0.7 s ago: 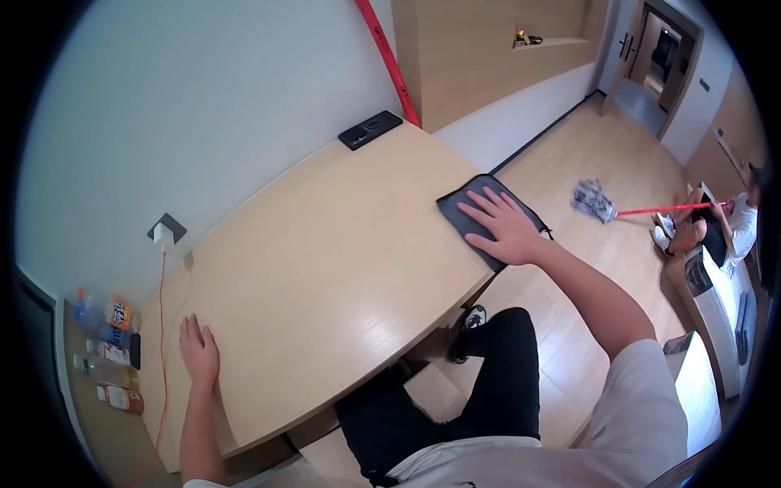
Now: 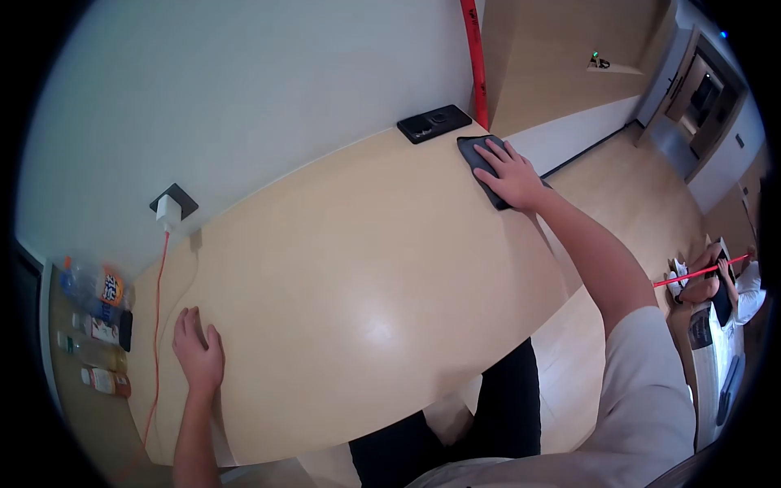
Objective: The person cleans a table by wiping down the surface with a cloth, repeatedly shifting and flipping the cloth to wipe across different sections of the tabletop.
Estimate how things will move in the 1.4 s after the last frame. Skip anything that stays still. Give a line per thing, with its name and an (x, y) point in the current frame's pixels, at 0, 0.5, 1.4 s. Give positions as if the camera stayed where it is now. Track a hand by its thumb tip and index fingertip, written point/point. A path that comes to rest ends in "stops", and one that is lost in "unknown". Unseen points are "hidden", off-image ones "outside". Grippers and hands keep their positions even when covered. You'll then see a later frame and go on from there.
dark gray cleaning cloth: (494, 171) (495, 171) (568, 255)
right hand: (477, 172)/(480, 146) (482, 175)/(488, 149) (553, 263)/(556, 225)

